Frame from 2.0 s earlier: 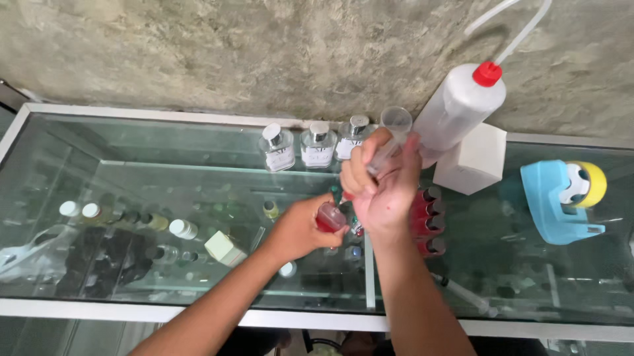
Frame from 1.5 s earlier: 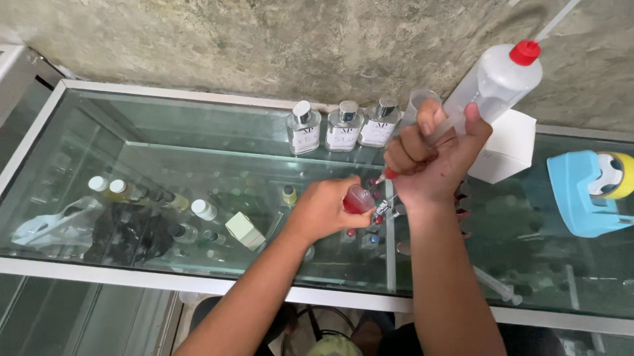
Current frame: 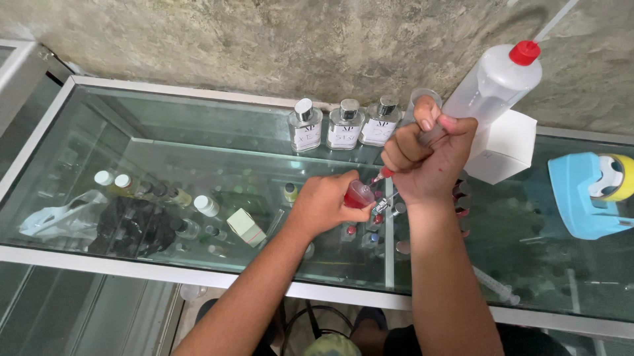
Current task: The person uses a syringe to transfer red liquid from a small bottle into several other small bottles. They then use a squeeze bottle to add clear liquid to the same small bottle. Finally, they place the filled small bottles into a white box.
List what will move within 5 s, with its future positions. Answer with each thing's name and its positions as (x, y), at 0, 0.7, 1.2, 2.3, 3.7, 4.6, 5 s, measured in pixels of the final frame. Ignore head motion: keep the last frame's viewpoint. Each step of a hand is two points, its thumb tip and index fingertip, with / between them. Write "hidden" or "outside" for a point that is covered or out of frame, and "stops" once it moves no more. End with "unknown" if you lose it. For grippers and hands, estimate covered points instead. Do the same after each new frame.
clear plastic syringe with needle: (408, 152) (405, 150) (386, 139) (399, 139) (410, 142) (422, 145) (423, 143)
right hand: (446, 119)/(429, 126) (436, 122)/(426, 123) (407, 101)/(387, 106) (435, 99)/(407, 97) (439, 99)/(422, 107) (463, 99)/(446, 96) (472, 97)/(451, 100)

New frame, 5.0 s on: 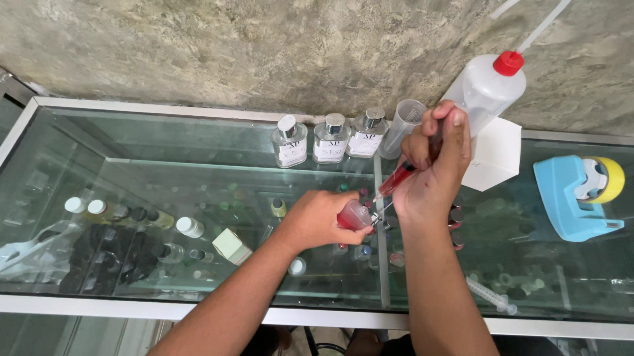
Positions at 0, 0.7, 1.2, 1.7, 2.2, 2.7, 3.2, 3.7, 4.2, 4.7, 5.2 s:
clear plastic syringe with needle: (412, 161) (418, 162) (423, 158) (423, 157) (430, 163) (429, 162) (422, 165) (424, 165) stops
left hand: (367, 236)/(355, 213) (363, 236)/(348, 218) (363, 238)/(348, 219) (366, 233)/(347, 214) (367, 231)/(348, 213) (363, 236)/(352, 218) (360, 238)/(344, 227) (358, 234)/(341, 224) (362, 234)/(339, 226) (361, 233)/(341, 227) (360, 233)/(346, 226)
right hand: (459, 114)/(438, 116) (488, 113)/(454, 118) (502, 114)/(441, 122) (495, 106)/(445, 147) (514, 113)/(456, 157) (525, 112)/(464, 159) (518, 118)/(461, 161) (518, 123)/(460, 163) (512, 121)/(455, 165) (510, 125)/(458, 164) (500, 131)/(465, 163)

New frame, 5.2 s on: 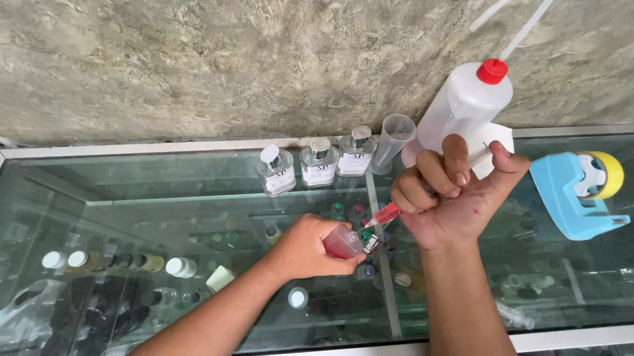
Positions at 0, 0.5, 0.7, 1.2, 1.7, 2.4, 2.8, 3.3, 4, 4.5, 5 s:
clear plastic syringe with needle: (422, 193) (419, 189) (417, 191) (413, 192) (414, 191) (415, 193) (393, 189) (377, 177) (390, 175) (400, 181) (399, 175)
right hand: (495, 151)/(462, 187) (476, 160)/(464, 172) (472, 162)/(464, 170) (463, 167)/(466, 174) (456, 157)/(462, 166) (437, 166)/(463, 156) (438, 164)/(422, 155) (402, 147)/(378, 135) (419, 141)/(400, 141) (441, 141)/(416, 139) (416, 148)/(405, 125)

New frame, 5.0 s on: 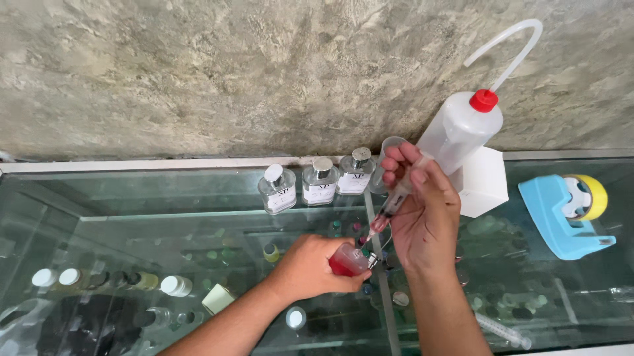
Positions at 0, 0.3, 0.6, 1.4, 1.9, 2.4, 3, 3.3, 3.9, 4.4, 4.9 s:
clear plastic syringe with needle: (398, 196) (401, 202) (400, 206) (401, 203) (401, 209) (405, 207) (412, 214) (415, 219) (416, 219) (424, 215) (425, 217)
right hand: (415, 171)/(403, 148) (414, 178)/(408, 162) (430, 170)/(419, 175) (426, 172)/(414, 179) (430, 177)/(421, 184) (438, 169)/(418, 178) (455, 173)/(436, 180) (466, 171)/(442, 180) (477, 169)/(452, 178) (519, 172)/(450, 207) (507, 169)/(462, 205)

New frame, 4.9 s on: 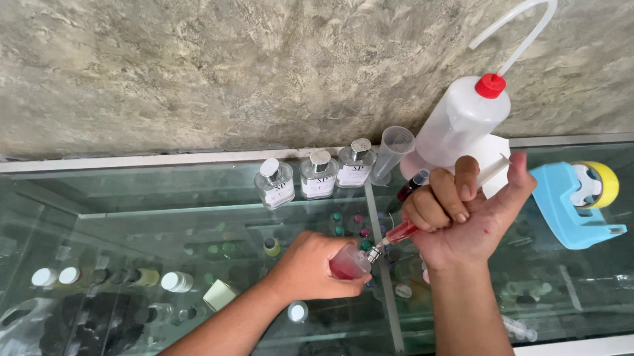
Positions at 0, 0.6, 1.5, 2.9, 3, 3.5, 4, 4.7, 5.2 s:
clear plastic syringe with needle: (429, 212) (435, 212) (433, 215) (428, 216) (428, 215) (424, 216) (382, 197) (400, 198) (403, 201)
right hand: (518, 160)/(468, 200) (515, 169)/(477, 201) (494, 181)/(478, 188) (460, 185)/(479, 171) (460, 186)/(478, 169) (449, 190)/(469, 169) (404, 170)/(379, 153) (434, 160)/(414, 163) (452, 163)/(424, 162)

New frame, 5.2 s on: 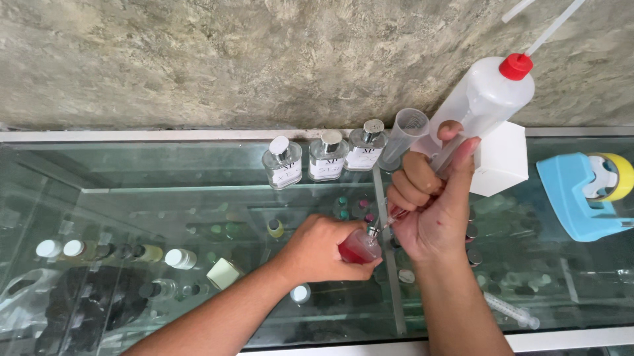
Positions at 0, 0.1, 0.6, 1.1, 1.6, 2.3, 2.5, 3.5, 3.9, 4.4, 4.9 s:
clear plastic syringe with needle: (419, 184) (419, 182) (422, 181) (427, 191) (424, 189) (430, 194) (431, 194) (433, 190) (433, 185) (432, 186) (433, 198)
left hand: (375, 263)/(357, 249) (375, 262)/(359, 249) (375, 261)/(360, 251) (373, 268)/(365, 255) (372, 265)/(357, 253) (372, 267)/(354, 255) (369, 267)/(354, 254) (370, 262)/(349, 251) (372, 255)/(348, 245) (364, 255)/(343, 244) (371, 260)/(350, 249)
right hand: (475, 145)/(444, 144) (475, 145)/(444, 138) (457, 144)/(439, 134) (474, 147)/(462, 153) (476, 147)/(449, 146) (489, 151)/(469, 160) (498, 152)/(474, 160) (514, 145)/(484, 152) (522, 154)/(457, 163) (524, 153)/(452, 198) (536, 151)/(464, 206)

